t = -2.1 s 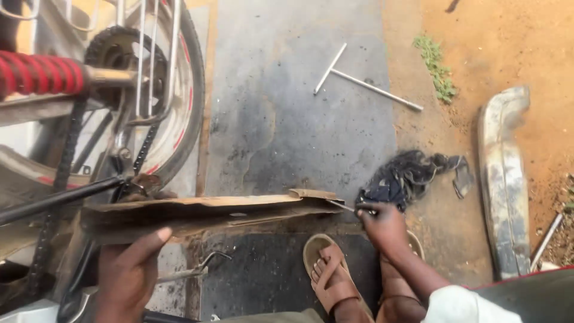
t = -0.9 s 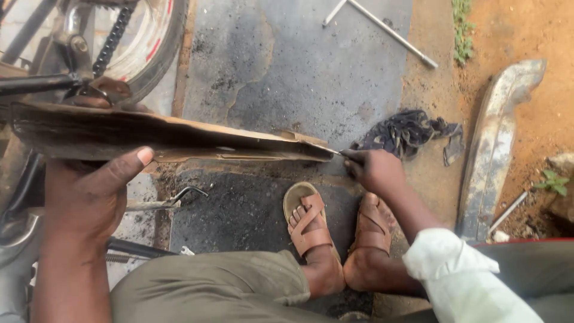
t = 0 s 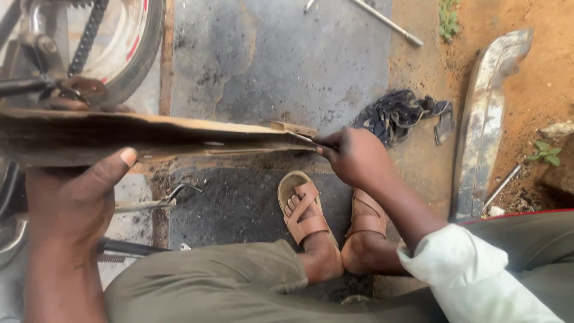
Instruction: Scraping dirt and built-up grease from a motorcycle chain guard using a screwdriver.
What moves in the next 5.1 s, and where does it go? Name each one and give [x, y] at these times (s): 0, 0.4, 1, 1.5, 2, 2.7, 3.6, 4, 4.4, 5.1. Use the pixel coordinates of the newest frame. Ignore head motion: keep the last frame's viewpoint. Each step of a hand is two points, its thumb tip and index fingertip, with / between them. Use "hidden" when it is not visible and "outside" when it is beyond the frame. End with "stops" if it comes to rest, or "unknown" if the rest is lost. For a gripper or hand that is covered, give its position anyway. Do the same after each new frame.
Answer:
dirty brown chain guard: [148, 139] [151, 144] [151, 150] [168, 153] [154, 146] [156, 144] [168, 144] [165, 143] [167, 139] [189, 142]
green-handled screwdriver: [318, 143] [332, 153] [318, 145] [334, 143] [322, 164] [302, 165] [310, 156] [311, 156] [307, 149] [335, 147]
left hand: [130, 160]/[87, 115] [135, 164]/[87, 114] [130, 174]/[83, 108] [148, 180]/[96, 116] [137, 159]/[81, 111] [127, 163]/[87, 118] [106, 175]/[80, 112] [76, 172]/[68, 142] [81, 171]/[68, 137] [129, 182]/[116, 131]
right hand: [315, 152]/[317, 144] [332, 157]/[330, 148] [323, 152]/[322, 143] [342, 152]/[340, 149] [319, 166]/[317, 157] [304, 169]/[296, 160] [311, 158]/[316, 162] [310, 157]/[317, 162] [306, 154]/[312, 157] [345, 150]/[346, 152]

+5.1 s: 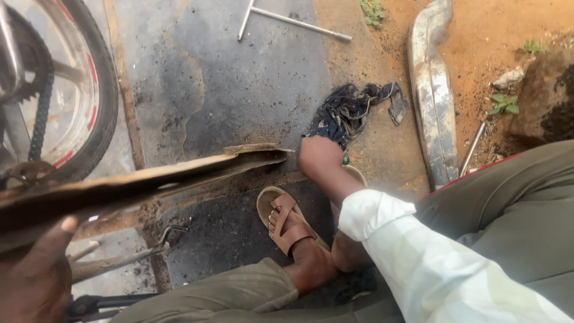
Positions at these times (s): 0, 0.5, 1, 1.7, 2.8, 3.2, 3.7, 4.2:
dirty brown chain guard: [135, 188] [111, 190] [107, 184] [111, 194] [130, 191] [128, 190] [112, 202] [98, 198]
green-handled screwdriver: [296, 152] [288, 154] [276, 150] [273, 163] [257, 164] [263, 157] [288, 154] [284, 158]
left hand: [80, 240]/[59, 199] [87, 206]/[31, 188] [81, 208]/[27, 189] [75, 212]/[28, 191] [51, 245]/[41, 215] [50, 246]/[43, 223] [109, 227]/[38, 189] [105, 220]/[32, 184]
right hand: [304, 152]/[308, 153] [299, 155]/[305, 153] [285, 161]/[276, 151] [278, 167]/[273, 161] [266, 169]/[243, 158] [270, 164]/[251, 149] [297, 157]/[296, 157] [291, 161]/[285, 159]

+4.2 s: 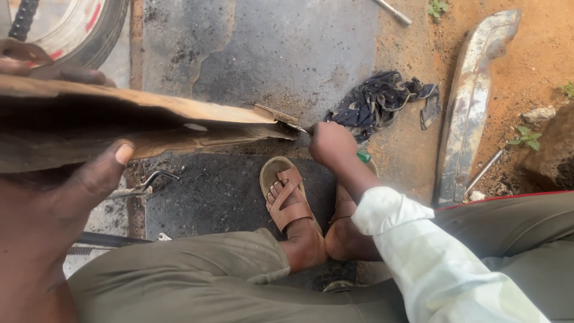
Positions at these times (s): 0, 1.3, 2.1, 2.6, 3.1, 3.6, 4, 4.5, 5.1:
dirty brown chain guard: [135, 121] [126, 120] [152, 114] [148, 103] [138, 95] [129, 101] [147, 102] [159, 106] [164, 102]
green-handled screwdriver: [309, 133] [284, 126] [311, 120] [306, 124] [323, 117] [315, 125] [289, 125] [284, 121] [283, 118]
left hand: [140, 151]/[52, 77] [132, 152]/[72, 99] [126, 134]/[94, 111] [113, 126]/[90, 104] [125, 121]/[91, 92] [115, 108]/[84, 82] [96, 107]/[71, 90] [99, 110]/[75, 92] [98, 103]/[75, 85]
right hand: [317, 139]/[309, 134] [283, 127]/[286, 126] [319, 123]/[307, 119] [306, 125]/[300, 119] [328, 119]/[322, 113] [316, 126]/[311, 123] [289, 127]/[288, 122] [287, 128]/[284, 121] [283, 123]/[281, 116]

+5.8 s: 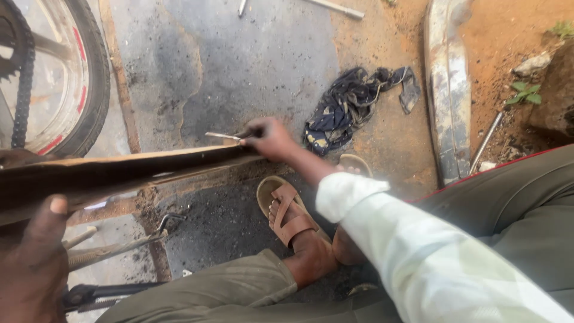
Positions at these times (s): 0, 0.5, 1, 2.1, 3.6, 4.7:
dirty brown chain guard: [121, 173] [117, 164] [119, 164] [117, 169] [119, 168] [96, 183]
green-handled screwdriver: [246, 140] [254, 130] [262, 134] [269, 139] [261, 133] [292, 141]
left hand: [68, 196]/[45, 171] [57, 187]/[34, 165] [66, 187]/[43, 171] [69, 172]/[35, 166] [74, 187]/[51, 168] [106, 203]/[51, 180]
right hand: [244, 138]/[242, 134] [255, 137]/[253, 132] [262, 138]/[259, 134] [265, 138]/[261, 132] [267, 139]/[261, 136] [291, 144]/[292, 138]

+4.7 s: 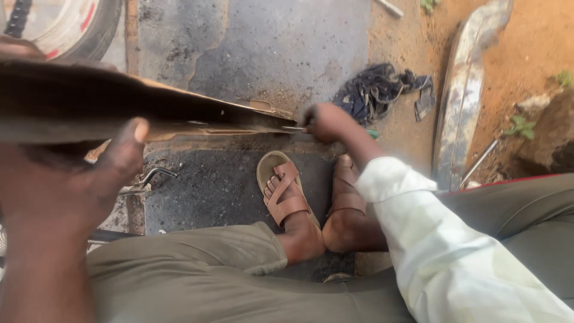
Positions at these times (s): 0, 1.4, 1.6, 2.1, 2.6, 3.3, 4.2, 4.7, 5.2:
dirty brown chain guard: [139, 109] [306, 33] [299, 81] [292, 86] [275, 111] [138, 81] [155, 81] [147, 81] [160, 81]
green-handled screwdriver: [307, 129] [275, 188] [275, 188] [275, 188] [275, 188] hidden [358, 105] [313, 83] [307, 71]
left hand: [148, 133]/[90, 92] [216, 172]/[205, 122] [214, 176]/[200, 122] [215, 174]/[204, 125] [207, 156]/[213, 75] [134, 111]/[101, 44] [30, 77]/outside [47, 104]/outside [96, 109]/[30, 41]
right hand: [305, 132]/[306, 126] [317, 75]/[308, 68] [298, 78]/[297, 81] [292, 95]/[293, 91] [294, 67]/[286, 86] [287, 98]/[283, 102] [341, 115]/[349, 112] [304, 87]/[292, 69] [284, 71]/[275, 65]

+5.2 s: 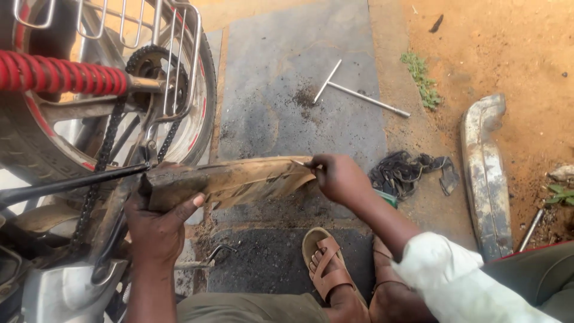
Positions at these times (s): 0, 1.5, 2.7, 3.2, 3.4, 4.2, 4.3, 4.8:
dirty brown chain guard: [231, 182] [215, 191] [223, 189] [224, 188] [220, 185] [220, 190] [215, 182] [212, 177]
green-handled screwdriver: [317, 169] [274, 184] [199, 198] [246, 197] [246, 189] [321, 183] [314, 177] [315, 174]
left hand: [198, 200]/[175, 169] [195, 199]/[173, 171] [221, 202]/[212, 171] [212, 195]/[196, 165] [205, 198]/[189, 166] [174, 197]/[167, 178] [172, 196]/[162, 176] [167, 189]/[153, 178]
right hand: [306, 168]/[301, 164] [256, 179]/[246, 172] [252, 192]/[227, 185] [271, 190]/[249, 181] [270, 186]/[248, 178] [299, 162]/[295, 158] [312, 174]/[307, 169] [314, 179]/[314, 175]

